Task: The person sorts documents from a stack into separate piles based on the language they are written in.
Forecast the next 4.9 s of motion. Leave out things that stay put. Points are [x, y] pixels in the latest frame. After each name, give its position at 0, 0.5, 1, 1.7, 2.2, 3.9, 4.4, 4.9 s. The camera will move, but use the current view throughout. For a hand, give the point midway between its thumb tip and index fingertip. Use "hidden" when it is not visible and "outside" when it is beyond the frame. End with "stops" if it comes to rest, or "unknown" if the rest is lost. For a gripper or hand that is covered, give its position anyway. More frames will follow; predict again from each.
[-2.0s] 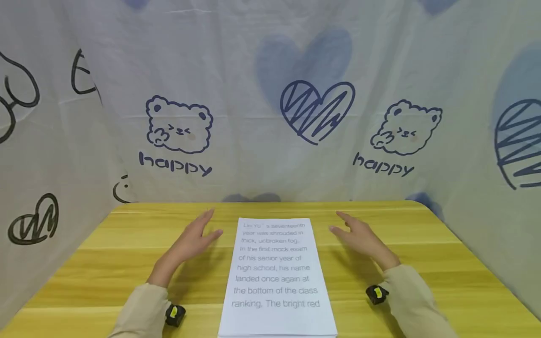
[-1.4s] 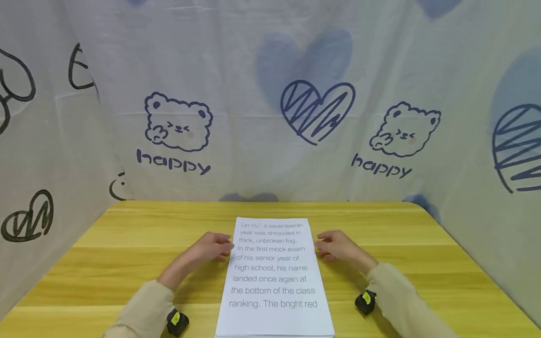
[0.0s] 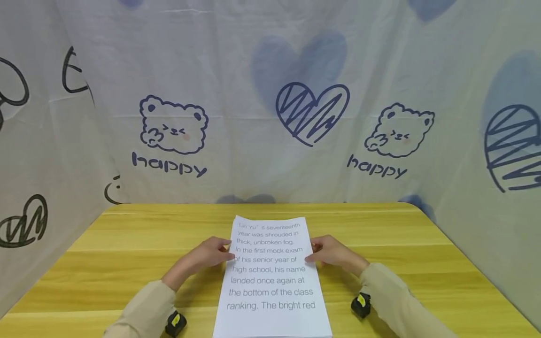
white sheet with English text: [271, 269] [272, 265] [271, 245] [253, 248] [227, 261] [173, 268] stops
left hand: [234, 247] [234, 236] [227, 224] [210, 228] [186, 239] [141, 247] [142, 247] unknown
right hand: [301, 251] [305, 237] [311, 227] [296, 224] [273, 234] [220, 242] [218, 250] [225, 234]

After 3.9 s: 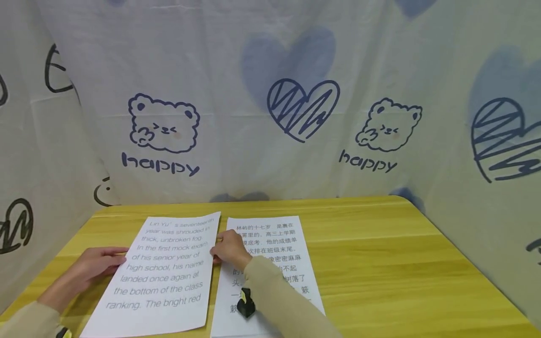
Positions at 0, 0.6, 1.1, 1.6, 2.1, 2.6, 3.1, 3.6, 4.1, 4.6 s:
white sheet with Chinese text: [266, 268] [266, 268] [266, 268] [266, 268] [266, 268] [266, 268] [266, 268] [266, 268] [259, 260] [258, 260]
right hand: [215, 241] [212, 249] [219, 233] [237, 225] [269, 215] [286, 216] [301, 225] [302, 236] [295, 242] [295, 245]

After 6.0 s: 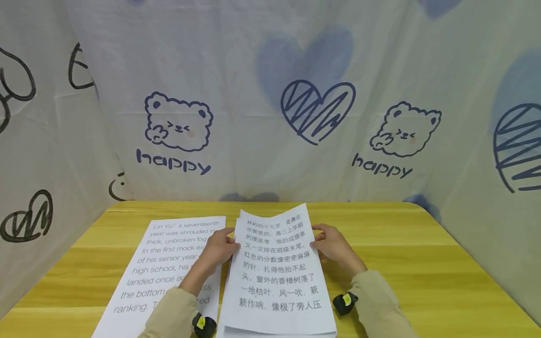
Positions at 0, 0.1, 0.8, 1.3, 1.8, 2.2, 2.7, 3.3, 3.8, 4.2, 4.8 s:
white sheet with Chinese text: [275, 265] [275, 263] [276, 248] [285, 251] [319, 245] [347, 249] [361, 257] [366, 261] stops
left hand: [237, 234] [237, 234] [234, 221] [244, 227] [273, 219] [301, 224] [317, 232] [320, 236] [324, 237] stops
right hand: [307, 232] [308, 230] [312, 220] [320, 220] [344, 217] [367, 218] [384, 225] [385, 231] [388, 237] [393, 237] [396, 225]

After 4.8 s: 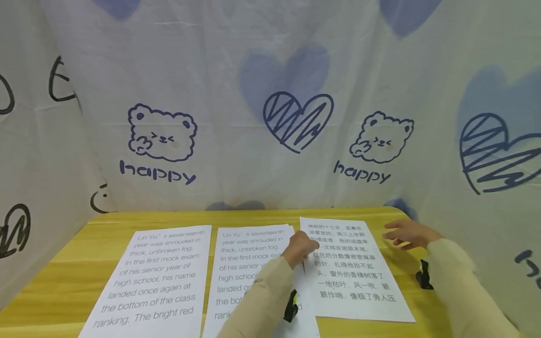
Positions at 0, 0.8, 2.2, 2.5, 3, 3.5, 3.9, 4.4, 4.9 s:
white sheet with English text: [257, 279] [257, 279] [255, 277] [256, 277] [257, 275] [257, 269] [258, 253] [257, 254] [234, 257]
left hand: [310, 242] [250, 230] [217, 254] [220, 254] [223, 250] [221, 240] [219, 236] [216, 235] [197, 236]
right hand: [376, 227] [299, 232] [294, 250] [291, 253] [290, 254] [291, 239] [297, 231] [296, 234] [276, 232]

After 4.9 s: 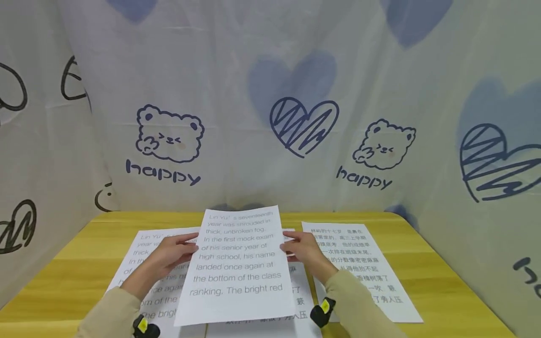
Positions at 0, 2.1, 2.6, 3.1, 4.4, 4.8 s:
white sheet with English text: [239, 258] [164, 275] [162, 276] stops
left hand: [201, 237] [129, 253] unknown
right hand: [280, 235] [212, 249] [211, 253] [214, 249] [275, 240] [293, 239]

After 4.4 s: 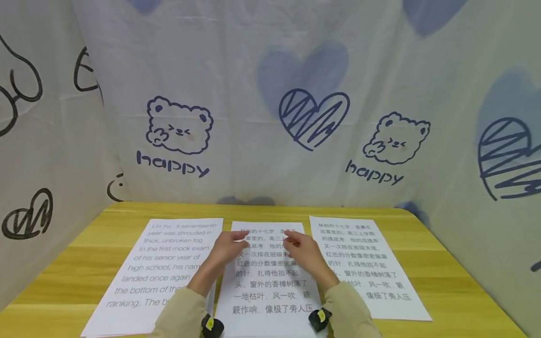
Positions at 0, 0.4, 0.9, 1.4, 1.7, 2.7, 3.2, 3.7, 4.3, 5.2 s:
white sheet with Chinese text: [270, 272] [270, 272] [270, 272] [268, 271] [268, 271] [268, 270] [268, 269] [269, 266] [272, 249] [308, 236]
left hand: [247, 235] [237, 232] [229, 242] [228, 247] [231, 250] [232, 247] [233, 244] [231, 237] [231, 227] [265, 215]
right hand: [282, 234] [300, 233] [305, 239] [306, 245] [305, 247] [303, 247] [303, 244] [303, 241] [309, 232] [336, 221]

